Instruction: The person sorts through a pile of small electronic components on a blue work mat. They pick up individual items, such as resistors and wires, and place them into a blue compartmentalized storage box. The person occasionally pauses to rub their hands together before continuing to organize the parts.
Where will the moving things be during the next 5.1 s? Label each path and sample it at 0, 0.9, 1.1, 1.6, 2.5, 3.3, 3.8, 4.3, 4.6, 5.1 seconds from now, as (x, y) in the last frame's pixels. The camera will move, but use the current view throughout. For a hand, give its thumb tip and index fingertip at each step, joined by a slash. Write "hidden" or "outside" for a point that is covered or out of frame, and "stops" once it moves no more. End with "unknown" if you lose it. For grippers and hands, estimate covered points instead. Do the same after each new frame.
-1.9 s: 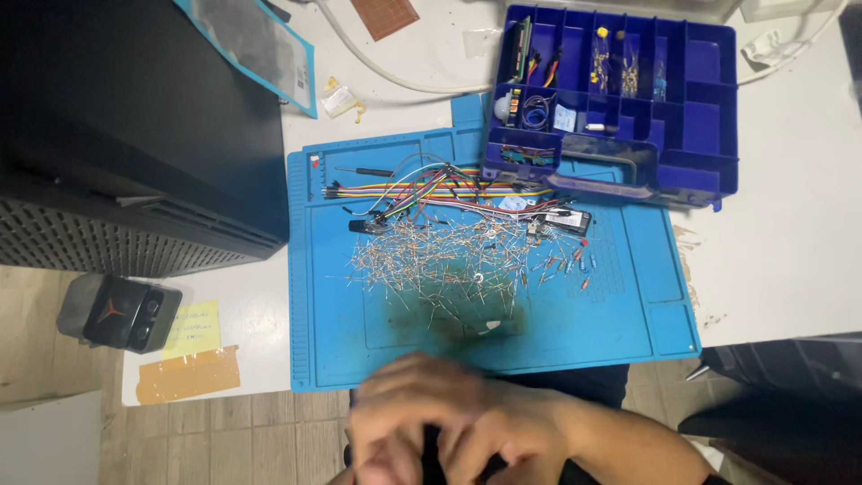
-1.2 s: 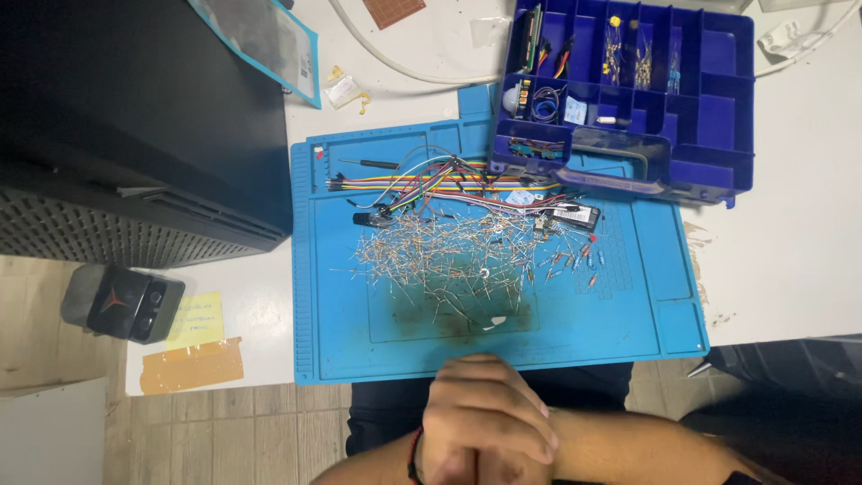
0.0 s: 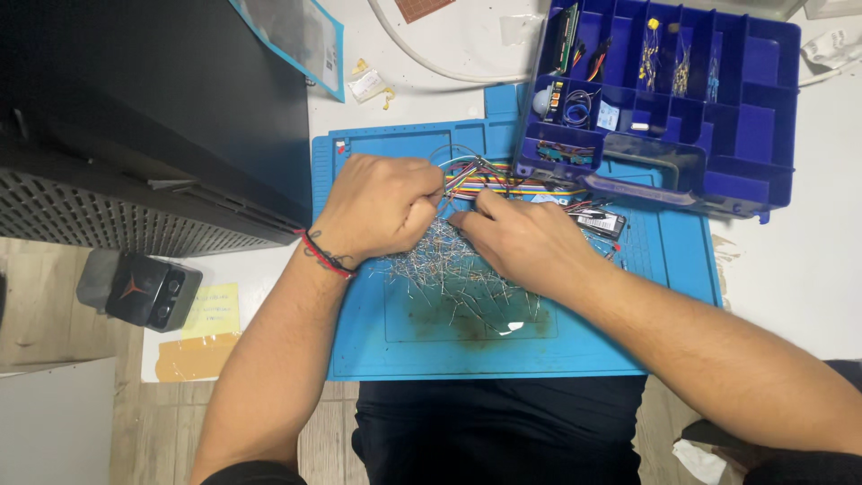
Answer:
small blue resistor: hidden (477, 204) (487, 206) (492, 205) (498, 209) (500, 204) (501, 217) (507, 194) (508, 197) (505, 202)
left hand: (425, 192)/(421, 209) (470, 204)/(456, 218) (475, 204)/(469, 212) (484, 211)/(494, 199) (490, 214)/(497, 203) (489, 203)/(500, 200) (495, 210)/(506, 207) (489, 196)/(500, 192) (493, 198)/(502, 192) (495, 200)/(504, 192)
right hand: (470, 229)/(465, 226) (490, 222)/(491, 204) (494, 215)/(496, 202) (497, 213)/(502, 206) (504, 211)/(503, 204) (510, 205)/(507, 206) (508, 207)/(503, 213) (550, 191)/(549, 193) (526, 192)/(532, 160) (506, 198)/(504, 202)

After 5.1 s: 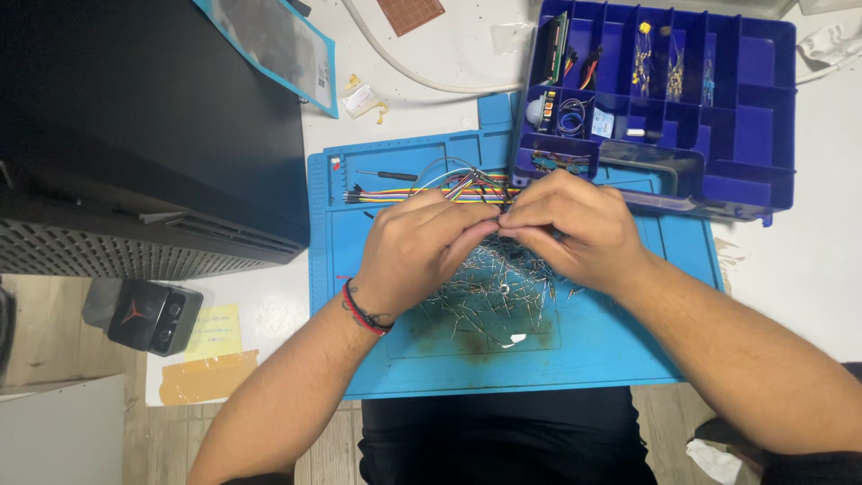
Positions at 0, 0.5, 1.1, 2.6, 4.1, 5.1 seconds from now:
right hand: (501, 220)/(499, 224) (500, 217)/(504, 216) (503, 216)/(506, 217) (502, 216)/(506, 217) (710, 50)/(742, 14) (506, 214)/(509, 214)

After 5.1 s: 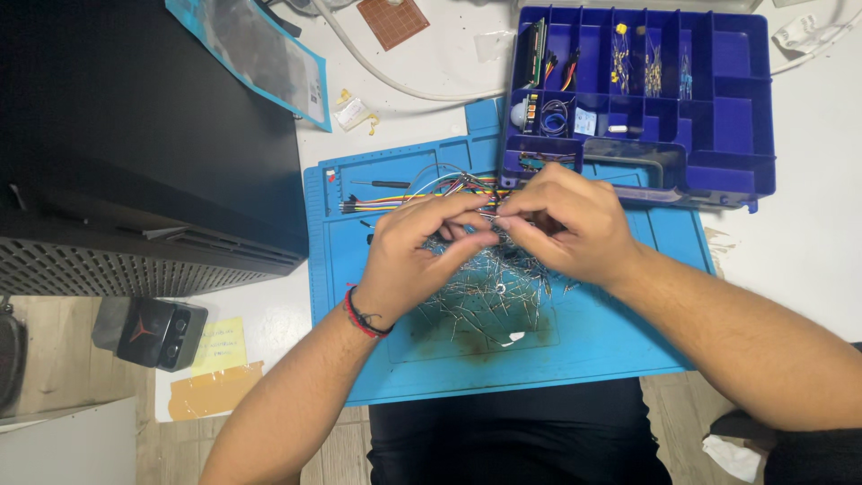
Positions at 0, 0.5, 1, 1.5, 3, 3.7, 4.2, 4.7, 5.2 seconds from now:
small blue resistor: (490, 217) (500, 224) (499, 229) (496, 227) (497, 231) stops
left hand: (493, 233)/(490, 201) (502, 247)/(498, 219) (488, 228)/(495, 226) (487, 226)/(496, 223) (489, 234)/(489, 229) (489, 235)/(498, 227) (492, 238)/(499, 226) (493, 239)/(502, 232) (487, 234)/(495, 231)
right hand: (499, 215)/(501, 214) (501, 218)/(506, 219) (499, 226)/(508, 228) (499, 225)/(505, 227) (500, 224)/(504, 230) (500, 221)/(507, 227) (501, 220)/(508, 221) (502, 227)/(509, 232) (502, 228)/(508, 232)

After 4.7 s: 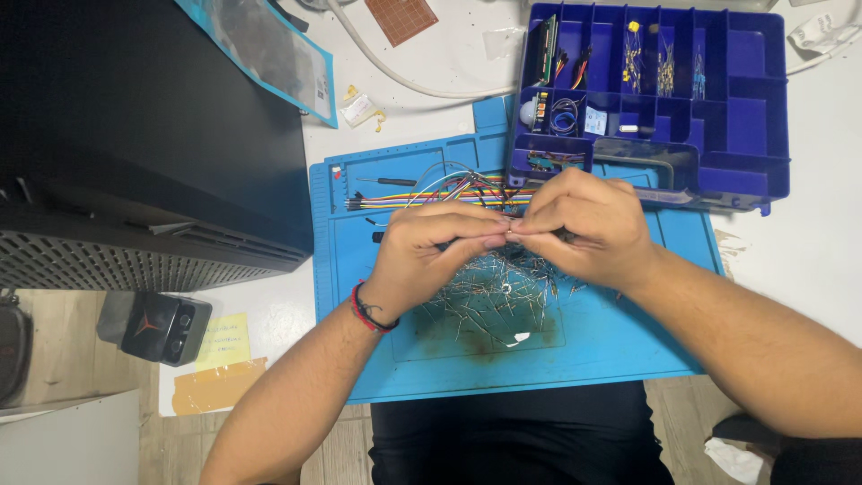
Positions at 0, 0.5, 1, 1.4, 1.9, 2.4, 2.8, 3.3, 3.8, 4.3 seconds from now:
small blue resistor: (510, 230) (507, 230) (504, 220) (564, 131) (691, 42) hidden hidden hidden hidden hidden
left hand: (500, 237)/(509, 230) (494, 232)/(502, 228) (487, 227)/(492, 225) (461, 200)/(464, 178) (474, 204)/(476, 200) (468, 206)/(460, 214) (471, 242)/(472, 224) (475, 241)/(459, 244) (448, 222)/(439, 208) (446, 193)/(448, 191)
right hand: (509, 224)/(516, 230) (509, 225)/(515, 230) (514, 216)/(518, 219) (576, 134)/(578, 138) (702, 53)/(705, 58) (681, 54)/(720, 23) (676, 81)/(729, 84) (575, 146)/(600, 151) (553, 170)/(573, 175) (544, 178)/(556, 183)

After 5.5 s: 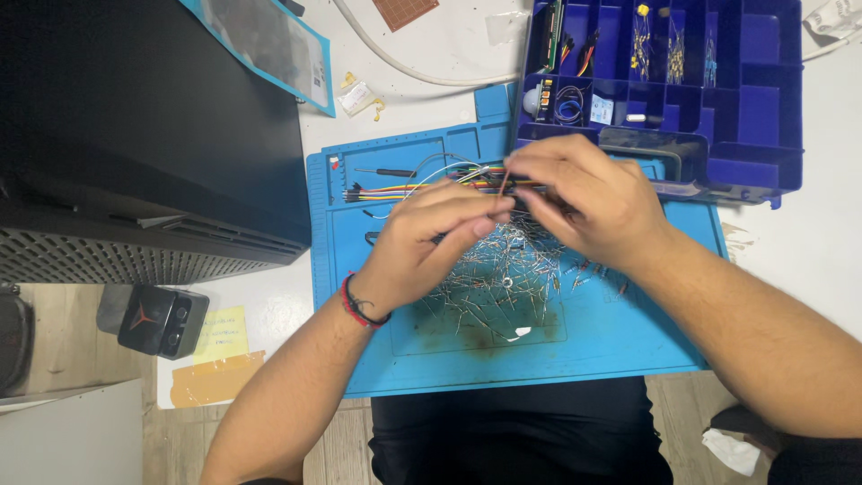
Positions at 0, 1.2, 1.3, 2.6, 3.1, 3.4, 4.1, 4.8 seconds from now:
short red wire: (505, 182) (510, 219) (512, 215) (496, 207) (499, 215) (506, 218) (504, 191) (581, 98)
left hand: (495, 222)/(512, 207) (500, 234)/(517, 224) (500, 226)/(513, 217) (480, 211)/(489, 207) (487, 210)/(497, 200) (490, 214)/(501, 202) (489, 211)/(497, 186) (487, 213)/(484, 178)
right hand: (518, 185)/(501, 166) (513, 221)/(526, 219) (517, 215)/(530, 216) (507, 220)/(508, 195) (509, 228)/(509, 210) (508, 231)/(512, 216) (518, 192)/(520, 188) (605, 90)/(605, 96)

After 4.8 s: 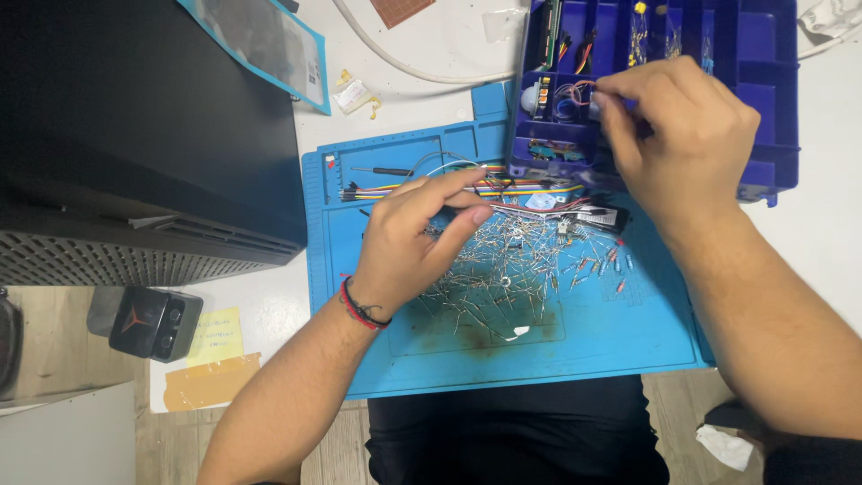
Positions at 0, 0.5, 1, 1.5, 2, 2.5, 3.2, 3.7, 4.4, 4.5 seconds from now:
short orange wire: hidden hidden hidden hidden (439, 152) (507, 216) (478, 212) (529, 234) (493, 198) (498, 193)
left hand: (487, 210)/(484, 174) (470, 198)/(470, 174) (438, 212)/(463, 196) (445, 213)/(426, 188) (426, 166)/(420, 170) (468, 202)/(463, 199) (461, 221)/(475, 212) (500, 236)/(527, 229) (477, 219)/(494, 201) (485, 213)/(497, 190)
right hand: (605, 84)/(606, 91) (598, 96)/(580, 86) (562, 132)/(554, 127) (535, 164)/(527, 148) (520, 187)/(514, 162) (509, 208)/(495, 184) (503, 228)/(484, 234) (556, 250)/(542, 239) (493, 237)/(503, 239) (501, 231)/(504, 236)

